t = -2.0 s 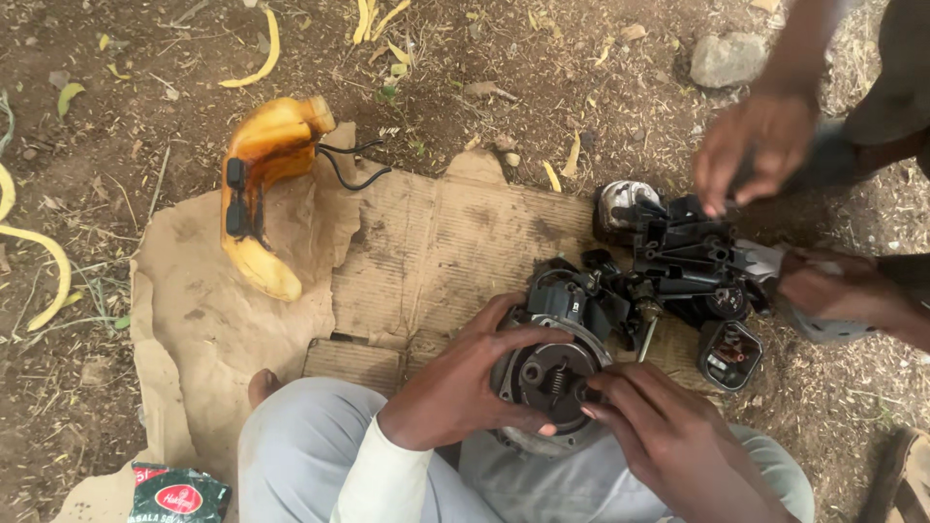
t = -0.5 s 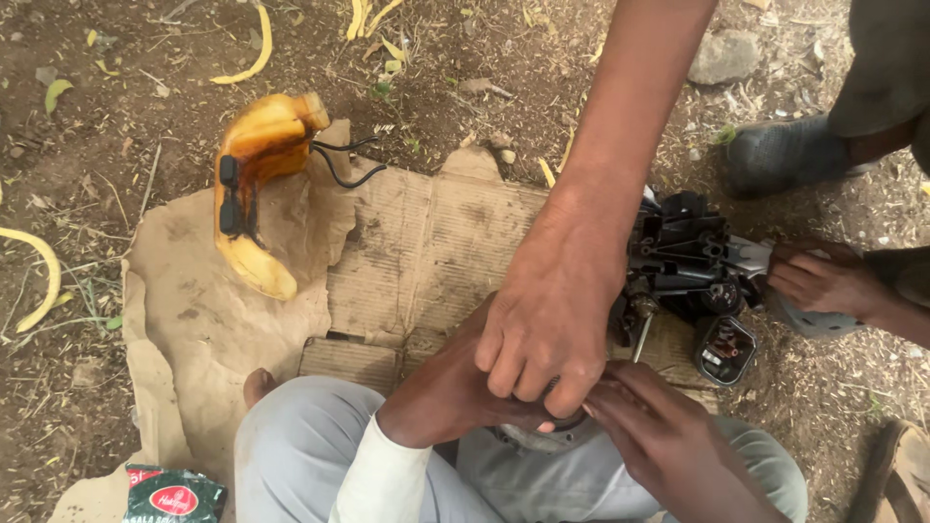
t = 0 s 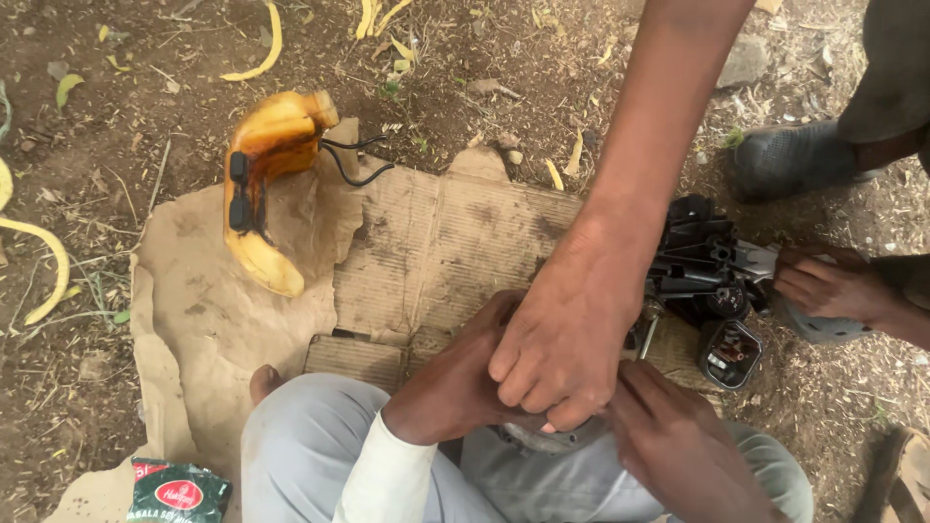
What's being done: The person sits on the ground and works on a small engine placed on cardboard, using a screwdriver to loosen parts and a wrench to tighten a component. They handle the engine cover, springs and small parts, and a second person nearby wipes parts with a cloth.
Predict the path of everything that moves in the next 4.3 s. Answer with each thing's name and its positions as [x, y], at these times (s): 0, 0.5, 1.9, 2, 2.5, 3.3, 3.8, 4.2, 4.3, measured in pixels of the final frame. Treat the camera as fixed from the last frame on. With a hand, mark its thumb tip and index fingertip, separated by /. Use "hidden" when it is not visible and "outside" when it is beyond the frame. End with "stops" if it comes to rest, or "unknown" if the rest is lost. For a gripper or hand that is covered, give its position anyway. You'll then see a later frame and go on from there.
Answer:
left hand: [560, 412]/[555, 301] [549, 417]/[548, 293] [551, 411]/[546, 280] [557, 418]/[563, 319] [550, 429]/[558, 345] [543, 424]/[556, 336] [548, 419]/[560, 344] [545, 425]/[557, 339] [544, 423]/[558, 333]
right hand: [620, 431]/[608, 384] [600, 418]/[598, 381] [591, 413]/[605, 374] [595, 406]/[616, 361] [584, 397]/[615, 369] [585, 408]/[604, 396] [588, 405]/[605, 393] [578, 401]/[601, 372] [572, 409]/[599, 378]

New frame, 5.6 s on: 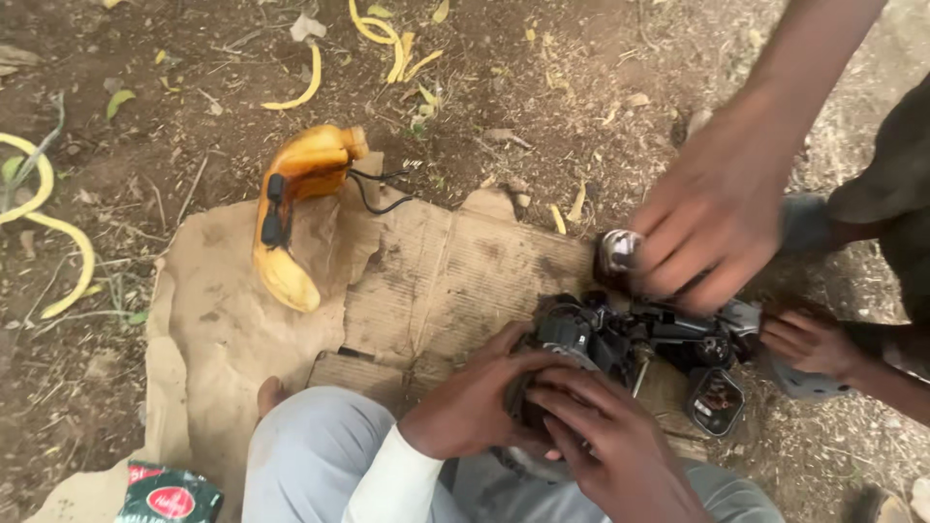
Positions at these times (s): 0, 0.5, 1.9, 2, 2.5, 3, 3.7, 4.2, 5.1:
small engine with round clutch housing: [559, 375] [565, 379] [577, 378] [580, 378] [578, 379] [580, 378] [583, 376] [567, 377] [569, 368]
left hand: [549, 459]/[569, 363] [560, 458]/[581, 360] [581, 461]/[603, 358] [584, 462]/[603, 359] [578, 460]/[600, 356] [579, 455]/[599, 363] [580, 464]/[599, 356] [568, 456]/[580, 345] [562, 422]/[578, 334]
right hand: [550, 437]/[535, 402] [573, 435]/[554, 394] [607, 431]/[575, 401] [623, 429]/[582, 392] [609, 421]/[587, 382] [589, 418]/[573, 384] [627, 428]/[584, 378] [603, 432]/[577, 388] [759, 332]/[720, 312]

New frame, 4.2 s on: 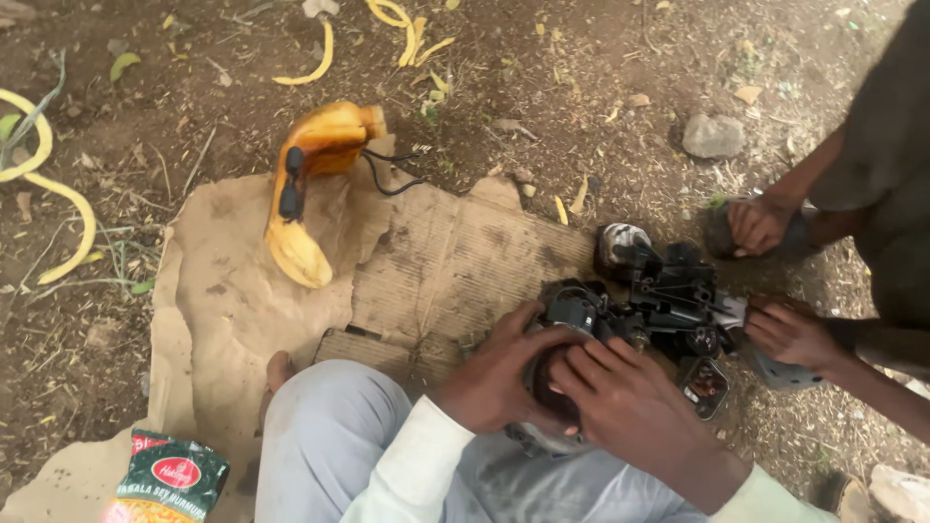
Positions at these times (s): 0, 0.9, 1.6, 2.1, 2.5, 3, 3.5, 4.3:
silver open-ended wrench: hidden hidden hidden [629, 399] [612, 387] [615, 391] [616, 400] [647, 427]
dark hex clutch bolt: hidden [576, 361] [576, 361] [576, 361] [554, 367] [558, 369] stops
left hand: [564, 437]/[578, 332] [559, 405]/[576, 322] [551, 401]/[568, 316] [552, 429]/[568, 338] [563, 434]/[574, 339] [564, 436]/[577, 341] [562, 438]/[578, 348] [569, 436]/[583, 338]
right hand: [595, 417]/[572, 374] [740, 327]/[705, 308] [493, 456]/[486, 424] [610, 405]/[606, 374] [582, 389]/[588, 359] [583, 395]/[580, 358] [577, 394]/[582, 371] [601, 440]/[617, 382]

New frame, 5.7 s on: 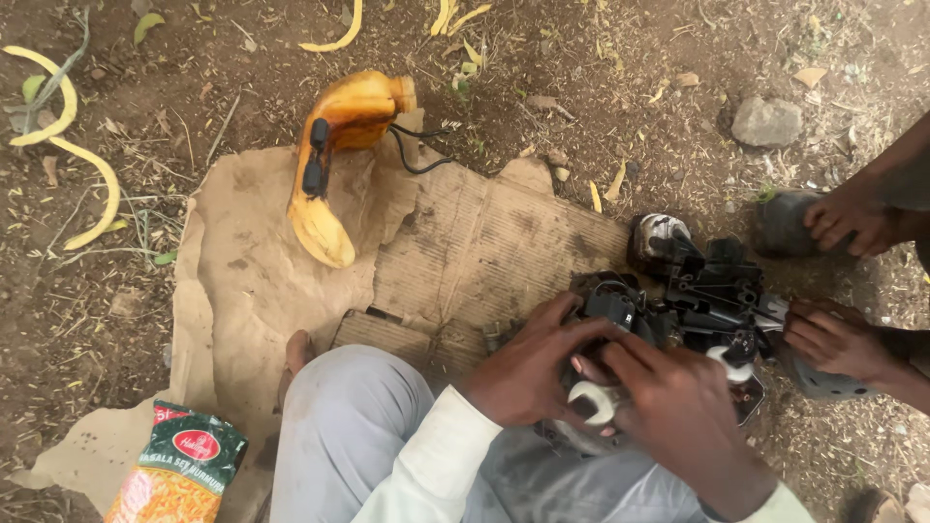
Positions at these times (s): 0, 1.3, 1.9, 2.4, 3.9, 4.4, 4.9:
left hand: [590, 440]/[617, 331] [582, 436]/[611, 333] [573, 429]/[607, 334] [583, 422]/[613, 330] [587, 434]/[616, 335] [582, 436]/[607, 323] [579, 430]/[614, 334]
right hand: [604, 375]/[609, 357] [641, 407]/[597, 355] [629, 417]/[588, 359] [612, 402]/[600, 352] [612, 396]/[596, 349] [599, 397]/[600, 344] [591, 388]/[588, 350]

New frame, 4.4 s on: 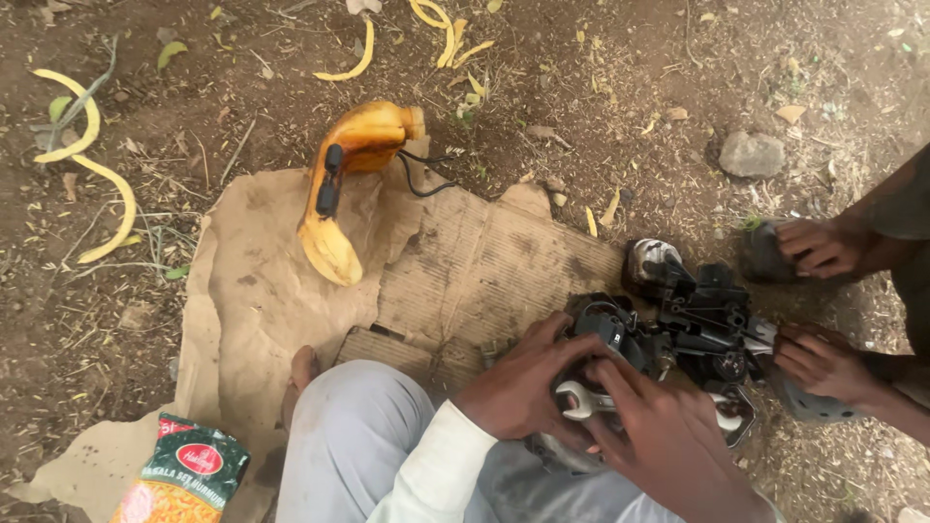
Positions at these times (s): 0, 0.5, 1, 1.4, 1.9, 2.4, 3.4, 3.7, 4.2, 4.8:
silver open-ended wrench: [650, 407] [637, 404] [672, 392] [659, 393] [631, 445] [674, 413] [655, 393] [657, 391] [654, 400] [620, 449]
left hand: [579, 455]/[603, 343] [576, 449]/[610, 354] [587, 453]/[601, 360] [587, 456]/[606, 359] [584, 468]/[608, 359] [591, 474]/[608, 362] [591, 464]/[604, 367] stops
right hand: [595, 417]/[596, 364] [587, 407]/[584, 370] [637, 399]/[632, 377] [618, 392]/[615, 371] [613, 423]/[613, 417] [642, 418]/[638, 395] [620, 411]/[609, 379] [620, 409]/[609, 381] [615, 416]/[603, 383] [600, 449]/[605, 399]

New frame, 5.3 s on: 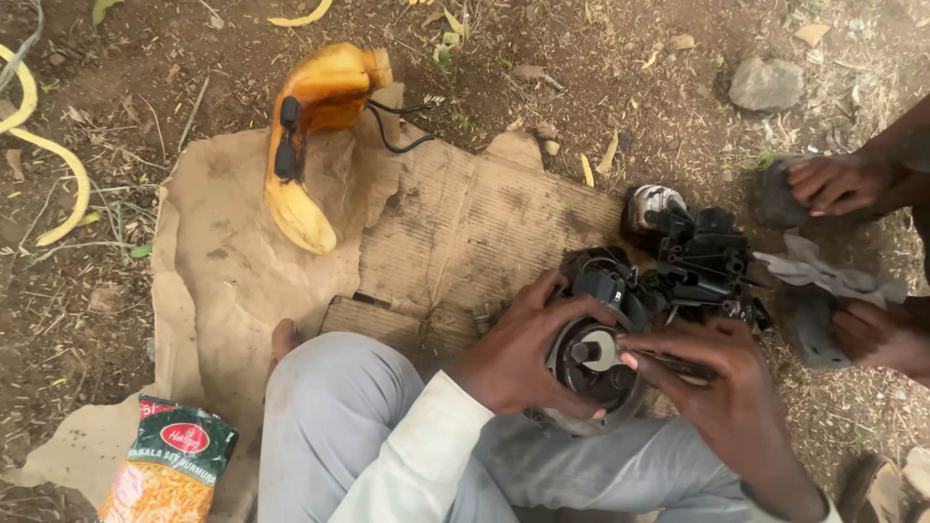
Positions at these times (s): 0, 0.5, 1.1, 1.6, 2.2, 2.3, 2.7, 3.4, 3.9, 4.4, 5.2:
silver open-ended wrench: [663, 360] [648, 369] [634, 385] [697, 412] [675, 410] [667, 425] [699, 433] [685, 388] [674, 379] [676, 378] [681, 408]
dark hex clutch bolt: [620, 379] [620, 379] [620, 379] [620, 379] [612, 386] [611, 385] [603, 386] [607, 390] [597, 386] [602, 387] [609, 392]
left hand: [592, 421]/[608, 320] [587, 420]/[605, 325] [575, 409]/[593, 318] [573, 416]/[592, 319] [579, 421]/[600, 322] [576, 423]/[598, 321] [571, 419]/[596, 319] [575, 431]/[603, 326] [567, 419]/[582, 348] [583, 429]/[610, 328] [597, 432]/[616, 337]
right hand: [633, 367]/[624, 339] [610, 368]/[613, 348] [597, 363]/[608, 358] [658, 411]/[655, 384] [636, 407]/[637, 383] [632, 417]/[641, 393] [661, 429]/[664, 404] [641, 393]/[637, 371] [625, 384]/[631, 366] [632, 389]/[628, 374] [644, 410]/[648, 399]

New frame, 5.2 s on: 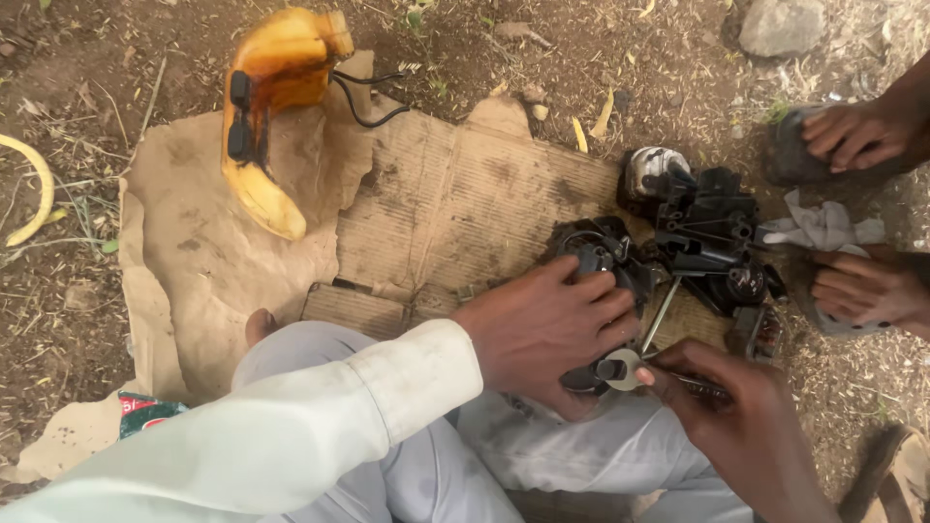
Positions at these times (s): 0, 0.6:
right hand: [646, 387]/[652, 376] [650, 372]/[645, 358]

